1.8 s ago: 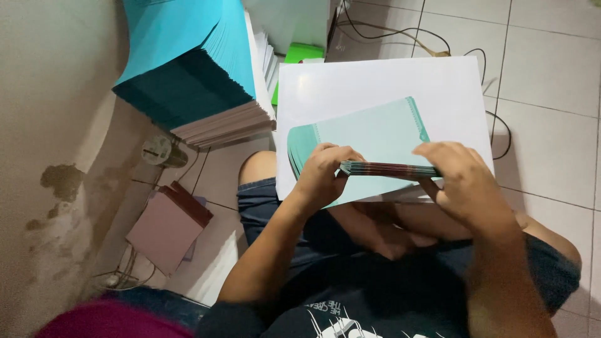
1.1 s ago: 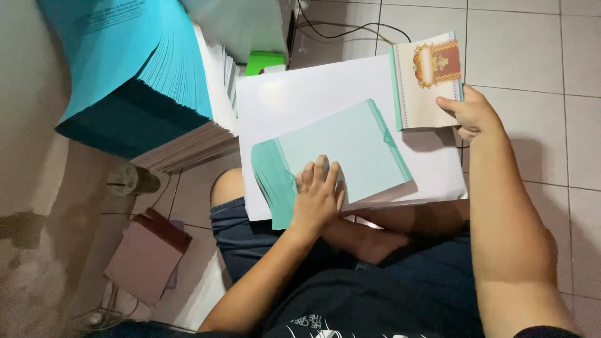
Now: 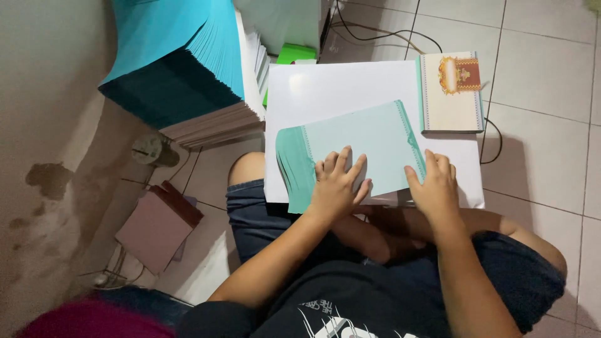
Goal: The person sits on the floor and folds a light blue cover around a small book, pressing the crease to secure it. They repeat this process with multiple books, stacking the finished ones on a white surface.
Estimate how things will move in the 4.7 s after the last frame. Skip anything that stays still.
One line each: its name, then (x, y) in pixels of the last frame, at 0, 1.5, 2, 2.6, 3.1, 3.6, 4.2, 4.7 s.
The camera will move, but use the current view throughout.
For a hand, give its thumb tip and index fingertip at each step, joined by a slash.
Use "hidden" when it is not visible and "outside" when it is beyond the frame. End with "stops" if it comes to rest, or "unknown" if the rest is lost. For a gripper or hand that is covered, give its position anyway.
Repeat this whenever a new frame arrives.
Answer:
teal and cream paper covers: (359, 153) (338, 165) (331, 169) (325, 168) (330, 164) (325, 164) (324, 165) (331, 171)
left hand: (370, 181)/(364, 157) (323, 160)/(338, 152) (354, 165)/(347, 139) (345, 159)/(335, 134) (347, 158)/(336, 132) (347, 160)/(337, 134) (344, 157)/(337, 132) (352, 195)/(367, 157)
right hand: (407, 169)/(427, 152) (366, 187)/(359, 166) (377, 177)/(360, 158) (373, 172)/(359, 147) (344, 142)/(345, 114) (354, 161)/(355, 134) (358, 173)/(359, 146) (393, 160)/(390, 136)

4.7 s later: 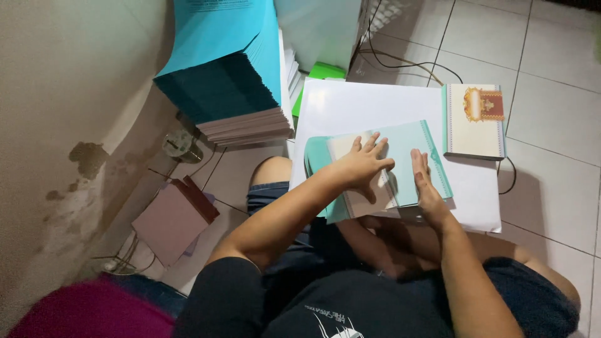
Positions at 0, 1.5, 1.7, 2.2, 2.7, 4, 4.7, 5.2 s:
teal and cream paper covers: (362, 174) (356, 171) (355, 170) (353, 170) (356, 171) (355, 171) (359, 168) (349, 168)
left hand: (371, 204)/(389, 170) (367, 181)/(370, 155) (366, 180)/(368, 155) (364, 178)/(364, 152) (362, 178)/(365, 151) (352, 174)/(357, 149) (362, 176)/(376, 150) (362, 176)/(374, 167)
right hand: (416, 173)/(413, 151) (385, 188)/(374, 163) (376, 155)/(367, 134) (385, 203)/(374, 176) (381, 168)/(369, 143) (365, 191)/(387, 164) (403, 179)/(398, 166) (380, 183)/(372, 183)

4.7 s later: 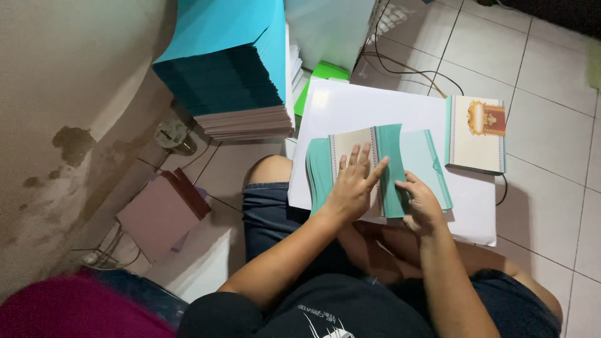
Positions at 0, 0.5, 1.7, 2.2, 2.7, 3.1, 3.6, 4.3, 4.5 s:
teal and cream paper covers: (365, 173) (356, 173) (359, 175) (357, 174) (359, 176) (360, 180) (478, 128) (478, 133) (479, 134)
left hand: (369, 182)/(387, 157) (369, 182)/(382, 173) (370, 179)/(370, 154) (376, 185)/(378, 159) (376, 227)/(397, 195) (372, 214)/(400, 198) (395, 180)/(405, 159) (401, 203)/(403, 171) (401, 205)/(403, 171)
right hand: (407, 187)/(402, 173) (387, 191)/(379, 190) (372, 163)/(374, 139) (380, 194)/(387, 167) (399, 183)/(397, 162) (402, 197)/(399, 162) (499, 166)/(501, 172) (497, 155)/(500, 151) (498, 157)/(506, 149)

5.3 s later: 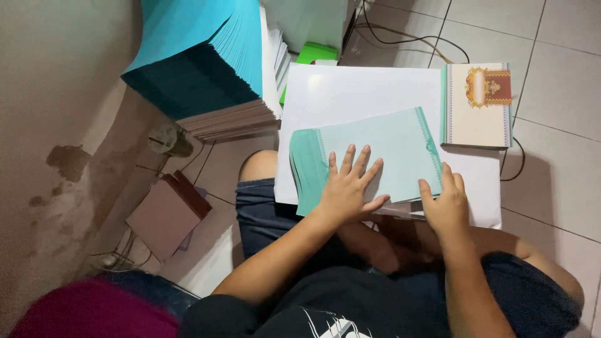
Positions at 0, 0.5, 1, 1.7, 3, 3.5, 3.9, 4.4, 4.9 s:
teal and cream paper covers: (376, 160) (372, 165) (366, 166) (341, 172) (344, 165) (343, 167) (343, 167) (350, 169) (350, 162)
left hand: (387, 198)/(382, 161) (386, 199)/(380, 165) (386, 198)/(379, 166) (365, 166)/(362, 141) (361, 167)/(352, 140) (361, 167)/(352, 140) (356, 168)/(352, 140) (364, 184)/(386, 160) (329, 136)/(332, 128)
right hand: (423, 181)/(444, 164) (437, 183)/(448, 160) (427, 181)/(439, 162) (378, 200)/(372, 172) (363, 145)/(363, 120) (373, 174)/(372, 147) (369, 162)/(371, 134) (420, 157)/(427, 129) (410, 165)/(406, 140)

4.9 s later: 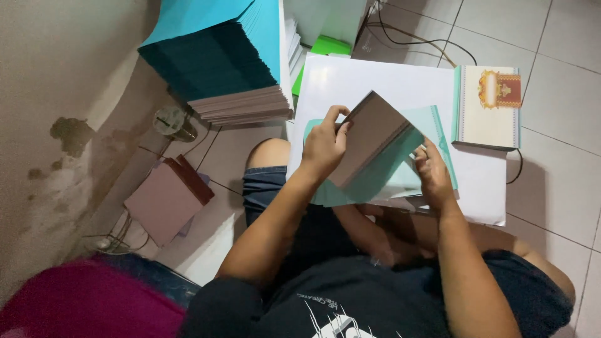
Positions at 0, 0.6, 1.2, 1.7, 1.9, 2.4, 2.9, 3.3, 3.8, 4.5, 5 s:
teal and cream paper covers: (374, 148) (352, 161) (351, 159) (351, 160) (350, 160) (352, 160) (351, 161) (359, 157) (349, 159) stops
left hand: (347, 125)/(350, 118) (372, 160)/(370, 133) (369, 162)/(369, 138) (364, 163)/(365, 137) (365, 163)/(365, 137) (364, 164)/(363, 138) (349, 163)/(356, 138) (362, 167)/(382, 153) (361, 162)/(372, 157) (364, 160)/(361, 134) (364, 160)/(360, 134)
right hand: (424, 158)/(418, 136) (389, 176)/(377, 157) (373, 159)/(368, 135) (374, 191)/(372, 164) (373, 179)/(371, 153) (369, 167)/(371, 140) (368, 188)/(380, 157) (394, 171)/(396, 148) (380, 180)/(368, 174) (372, 177)/(371, 151) (371, 179)/(373, 150)

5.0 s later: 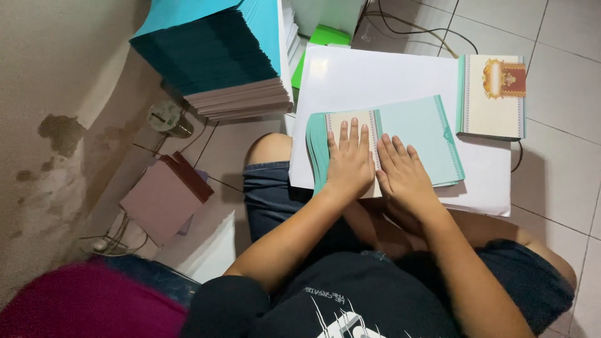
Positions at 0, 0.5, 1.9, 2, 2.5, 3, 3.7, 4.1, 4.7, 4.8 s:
teal and cream paper covers: (355, 154) (356, 154) (351, 159) (352, 157) (438, 123) (500, 94) stops
teal and cream paper covers: (409, 133) (409, 133) (409, 133) (409, 133) (409, 133) (409, 133) (409, 133) (403, 144) (377, 151) (374, 150)
left hand: (370, 154)/(365, 128) (366, 155)/(364, 127) (366, 198)/(387, 178) (370, 194)/(391, 173) (409, 150)/(427, 128) (406, 176)/(410, 143) (407, 176)/(404, 145) (406, 178)/(403, 148) (375, 147)/(378, 115) (383, 154)/(377, 127)
right hand: (377, 173)/(378, 144) (370, 139)/(370, 112) (423, 140)/(405, 127) (417, 155)/(404, 127) (469, 147)/(464, 147) (513, 123)/(517, 122) (456, 153)/(472, 146) (459, 163)/(458, 139) (401, 183)/(393, 161) (406, 183)/(394, 159)

